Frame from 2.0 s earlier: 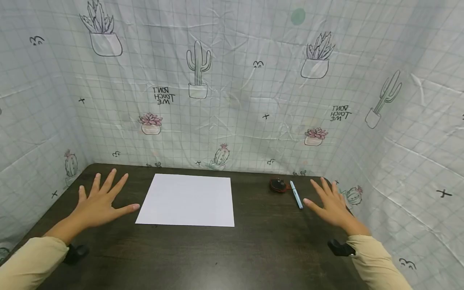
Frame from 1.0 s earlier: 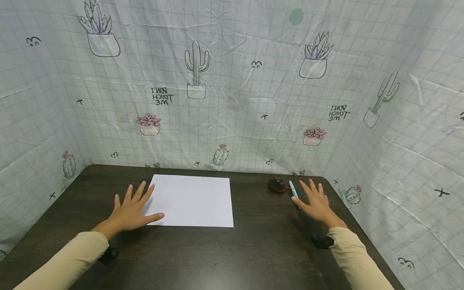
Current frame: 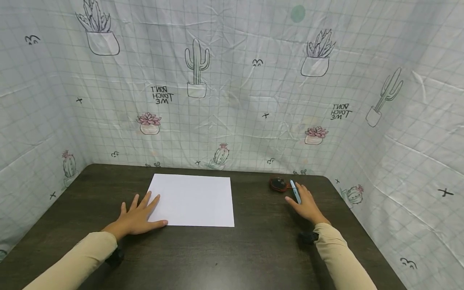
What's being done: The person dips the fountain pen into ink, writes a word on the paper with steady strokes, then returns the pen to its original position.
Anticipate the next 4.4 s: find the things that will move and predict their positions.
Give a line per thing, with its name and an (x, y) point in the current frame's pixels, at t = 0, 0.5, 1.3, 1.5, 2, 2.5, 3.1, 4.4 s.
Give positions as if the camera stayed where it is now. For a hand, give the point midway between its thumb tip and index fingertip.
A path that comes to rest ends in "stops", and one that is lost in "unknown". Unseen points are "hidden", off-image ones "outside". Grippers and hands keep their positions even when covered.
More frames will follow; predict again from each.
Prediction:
light blue fountain pen: (297, 193) (296, 192) (296, 191) (295, 192) (296, 190) (298, 190) (302, 182) (301, 187)
right hand: (299, 189) (300, 188) (302, 188) (303, 189) (303, 189) (306, 182) (304, 176) (298, 180)

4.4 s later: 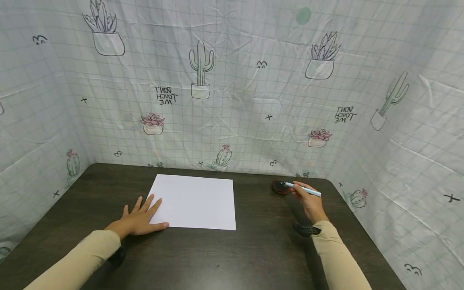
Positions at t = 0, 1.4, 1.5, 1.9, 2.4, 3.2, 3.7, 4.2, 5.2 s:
light blue fountain pen: (304, 189) (297, 187) (297, 187) (295, 185) stops
right hand: (301, 182) (295, 185) stops

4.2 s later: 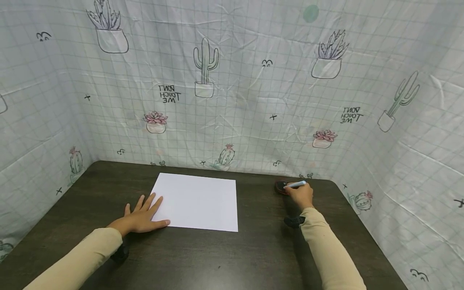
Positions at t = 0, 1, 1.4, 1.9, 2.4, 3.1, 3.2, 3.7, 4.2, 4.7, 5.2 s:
light blue fountain pen: (296, 184) (297, 186) (297, 186) (294, 184) (255, 182) (209, 187) (207, 188) (202, 187) (202, 187) (204, 187) (209, 187)
right hand: (295, 186) (297, 187) (297, 187) (291, 183) (250, 181) (208, 189) (207, 189) (202, 191) (203, 190) (204, 191) (210, 192)

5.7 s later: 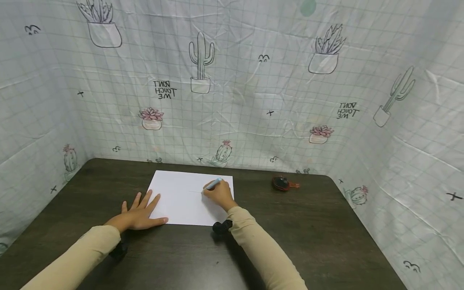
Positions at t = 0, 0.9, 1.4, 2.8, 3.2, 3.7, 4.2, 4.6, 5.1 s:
light blue fountain pen: (212, 184) (216, 187) (216, 187) (210, 183) (210, 183) (209, 185) (207, 189) (203, 194) (201, 196)
left hand: (173, 204) (173, 204) (188, 200) (189, 202) unknown
right hand: (213, 189) (217, 190) (216, 190) (210, 184) (210, 184) (209, 187) (207, 192) (204, 197) (201, 200)

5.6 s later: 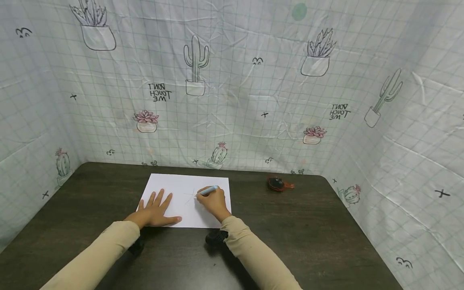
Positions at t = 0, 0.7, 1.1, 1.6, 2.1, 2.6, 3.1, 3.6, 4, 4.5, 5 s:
light blue fountain pen: (207, 191) (204, 191) (202, 192) (204, 194) (209, 198) (211, 199) (211, 199) (218, 184) (235, 173) (261, 170) (286, 176)
right hand: (206, 194) (204, 194) (204, 195) (206, 198) (209, 201) (212, 203) (212, 202) (215, 184) (230, 173) (255, 169) (279, 173)

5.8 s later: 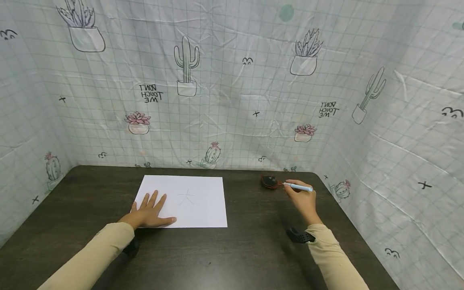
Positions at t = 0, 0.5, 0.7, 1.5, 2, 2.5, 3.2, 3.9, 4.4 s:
light blue fountain pen: (299, 187) (298, 192) (294, 193) (286, 194) (280, 197) (278, 197) (282, 195) (286, 193) (286, 192)

